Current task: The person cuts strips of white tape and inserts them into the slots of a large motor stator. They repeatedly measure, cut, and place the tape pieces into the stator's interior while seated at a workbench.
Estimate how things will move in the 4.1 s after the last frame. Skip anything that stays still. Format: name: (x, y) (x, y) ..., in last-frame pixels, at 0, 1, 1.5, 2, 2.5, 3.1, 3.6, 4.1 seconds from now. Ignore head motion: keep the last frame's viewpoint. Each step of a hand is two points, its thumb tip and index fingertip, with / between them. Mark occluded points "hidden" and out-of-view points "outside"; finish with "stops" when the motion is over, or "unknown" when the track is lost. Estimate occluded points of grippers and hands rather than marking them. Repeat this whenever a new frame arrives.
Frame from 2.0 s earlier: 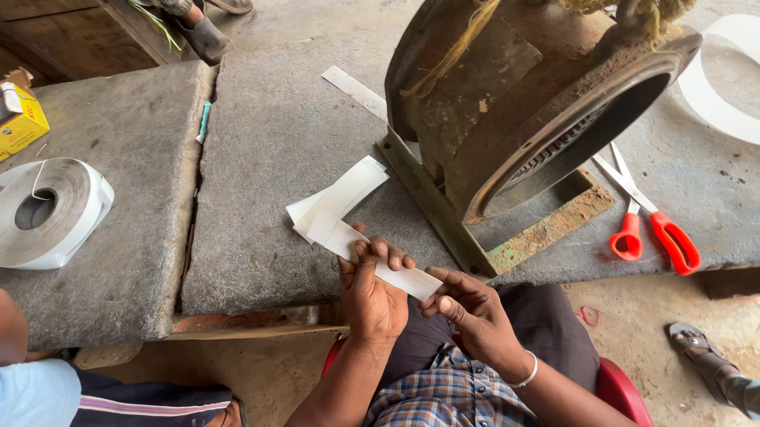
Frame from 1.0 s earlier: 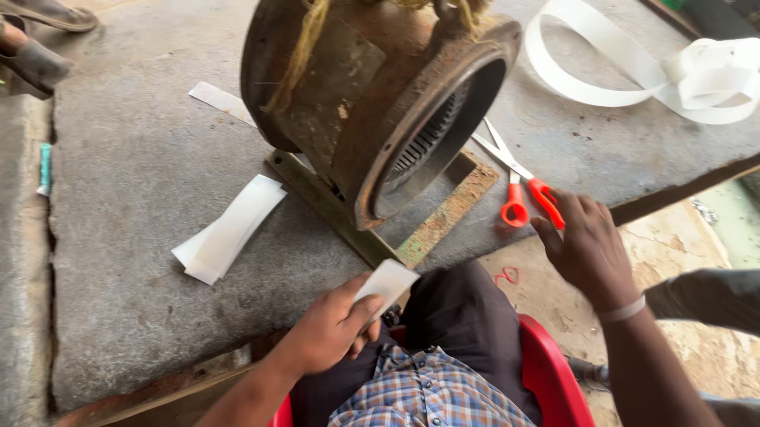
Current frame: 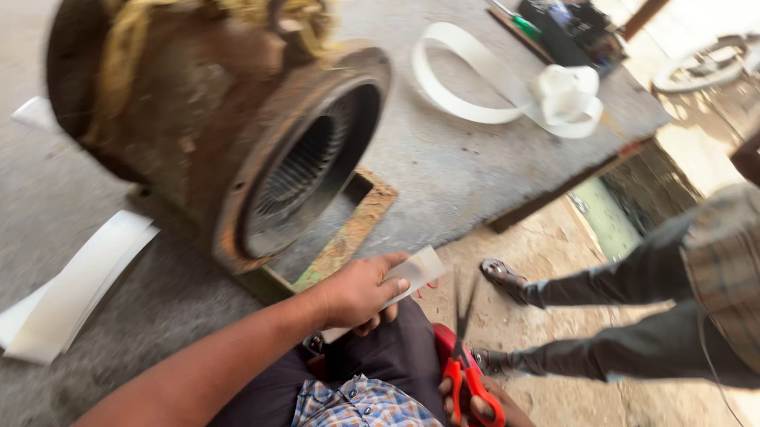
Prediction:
red-handled scissors: (463, 359) (456, 343) (452, 340) (453, 339) (454, 340) (455, 349) (457, 337) (458, 340)
white tape strips held together: (401, 281) (405, 288) (403, 297) (405, 298) (408, 313) stops
left hand: (403, 282)/(405, 256) (412, 286)/(416, 270) (411, 296)/(409, 276) (412, 297)/(415, 278) (418, 312)/(426, 309) (417, 308)/(427, 299) stops
right hand: (476, 399)/(446, 384) (456, 378)/(438, 367) (449, 378)/(438, 372) (450, 379)/(442, 375) (458, 383)/(444, 375) (461, 391)/(447, 383) (514, 307)/(510, 324) (554, 288)/(577, 307)

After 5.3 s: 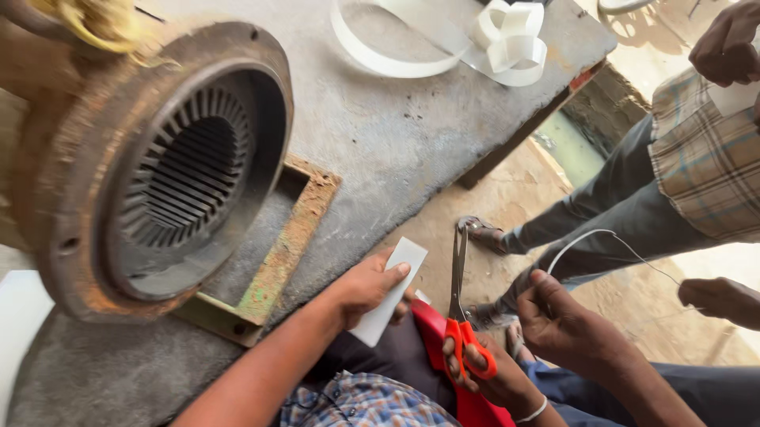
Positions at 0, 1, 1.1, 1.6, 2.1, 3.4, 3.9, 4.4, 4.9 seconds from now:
red-handled scissors: (460, 325) (402, 194) (375, 183) (366, 174) stops
white tape strips held together: (389, 292) (246, 376) (256, 375) (307, 317) (209, 424) (24, 307) (34, 328) (193, 376) (283, 295)
cut white tape strip: hidden hidden hidden (342, 299) (262, 237) (292, 220) stops
left hand: (407, 263)/(415, 259) (240, 357)/(245, 334) (250, 353)/(253, 332) (300, 305)/(306, 277) (212, 400)/(215, 347) (49, 334)/outside (20, 325)/outside (157, 391)/(147, 356) (255, 323)/(267, 296)
right hand: (541, 279)/(562, 283) (420, 220)/(433, 203) (399, 197)/(410, 192) (356, 305)/(344, 261) (291, 240)/(291, 208) (315, 281)/(315, 236) (339, 281)/(341, 243) (277, 405)/(259, 366) unknown

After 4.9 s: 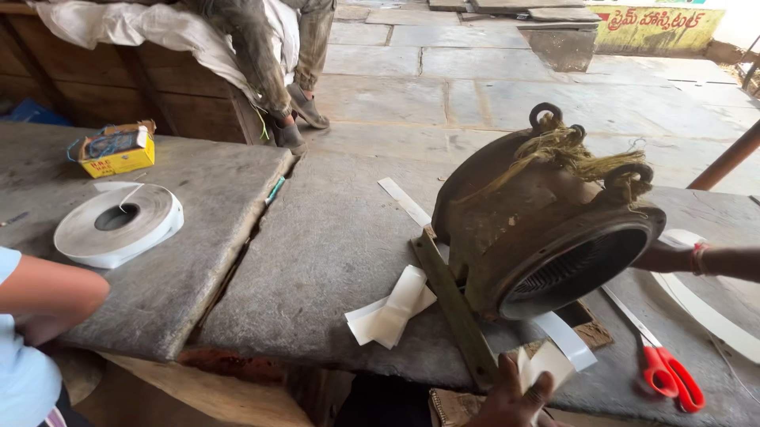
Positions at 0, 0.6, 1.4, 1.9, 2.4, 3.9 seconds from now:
red-handled scissors: (654, 352) (654, 352) (654, 352) (654, 352) (654, 352) (700, 397)
white tape strips held together: (544, 370) (621, 375) (609, 354) (604, 389) (591, 360) (566, 426)
left hand: (519, 371)/(525, 365) (639, 370)/(659, 379) (617, 350)/(632, 360) (622, 390)/(634, 391) (591, 366)/(611, 366) (600, 420)/(602, 417)

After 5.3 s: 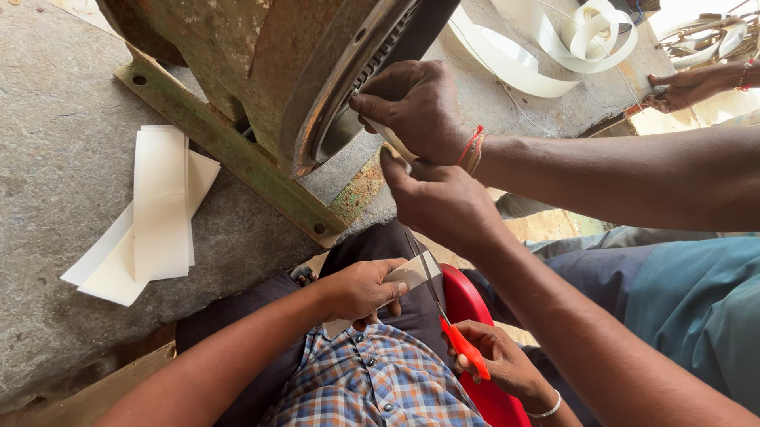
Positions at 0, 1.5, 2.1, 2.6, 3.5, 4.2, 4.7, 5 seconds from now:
red-handled scissors: (449, 330) (511, 217) (507, 116) (493, 128) (531, 161) stops
white tape strips held together: (401, 282) (390, 284) (411, 224) (403, 228) (392, 269) (392, 271) (408, 249) (399, 235)
cut white tape strip: hidden hidden hidden hidden hidden (438, 249) (487, 214) (472, 217)
left hand: (404, 286)/(413, 269) (395, 290)/(400, 268) (400, 201)/(413, 172) (393, 206)/(405, 181) (397, 249)/(403, 229) (397, 244)/(401, 239) (412, 240)/(416, 227) (405, 228)/(405, 218)
right hand: (403, 194)/(390, 169) (374, 130)/(377, 132) (371, 121)/(373, 111) (488, 191)/(500, 172) (429, 248)/(427, 209) (451, 245)/(453, 215) (408, 118)/(409, 124) (403, 94)/(408, 97)

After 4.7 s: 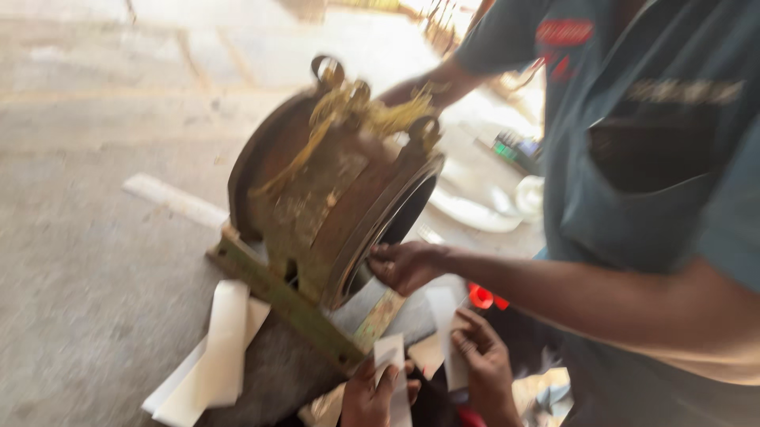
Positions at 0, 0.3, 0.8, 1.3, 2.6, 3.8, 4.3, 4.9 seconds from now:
red-handled scissors: (481, 294) (481, 294) (481, 294) (481, 294) (481, 294) (481, 294) (481, 294) (462, 268)
white tape strips held together: (392, 374) (384, 362) (246, 364) (203, 315) (415, 314) (422, 291) (404, 285) (403, 331)
cut white tape strip: (448, 332) (442, 338) (456, 317) (436, 231) (435, 250) stops
left hand: (394, 364)/(398, 352) (389, 354)/(389, 346) (253, 390)/(241, 332) (199, 327)/(183, 300) (422, 307)/(435, 304) (428, 303)/(436, 291) (407, 302)/(413, 291) (409, 332)/(412, 330)
right hand: (382, 261)/(383, 265) (379, 243)/(382, 245) (389, 242)/(377, 240) (455, 225)/(418, 235) (428, 352)/(424, 328) (534, 315)/(457, 286) (516, 298)/(439, 275) (452, 283)/(462, 266)

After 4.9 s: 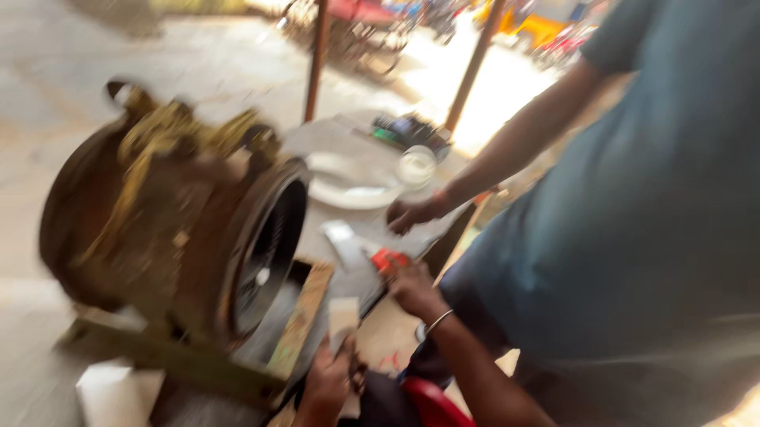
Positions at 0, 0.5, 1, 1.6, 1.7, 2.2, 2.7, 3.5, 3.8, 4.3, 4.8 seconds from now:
red-handled scissors: (382, 259) (396, 263) (440, 387) (425, 413) (424, 414) (422, 415) (424, 418) (404, 312) (372, 273) (341, 277) (341, 277)
white tape strips held together: (344, 342) (350, 360) (355, 377) (360, 395) (360, 395) (363, 397) (363, 402) (352, 418) (337, 422) outside outside
cut white tape strip: hidden hidden hidden hidden hidden hidden hidden hidden hidden (370, 304) (351, 285)
left hand: (350, 340)/(354, 337) (354, 352)/(352, 328) (361, 369)/(365, 345) (363, 392)/(370, 366) (365, 392)/(372, 367) (367, 395)/(369, 367) (368, 399)/(371, 370) (359, 419)/(362, 401) (343, 404)/(343, 399) outside/(303, 417) outside
right hand: (379, 276)/(384, 256) (407, 274)/(410, 264) (455, 410)/(444, 394) outside outside outside outside (418, 321)/(418, 316) (391, 282)/(383, 269) (379, 295)/(375, 287) (358, 275)/(355, 265)

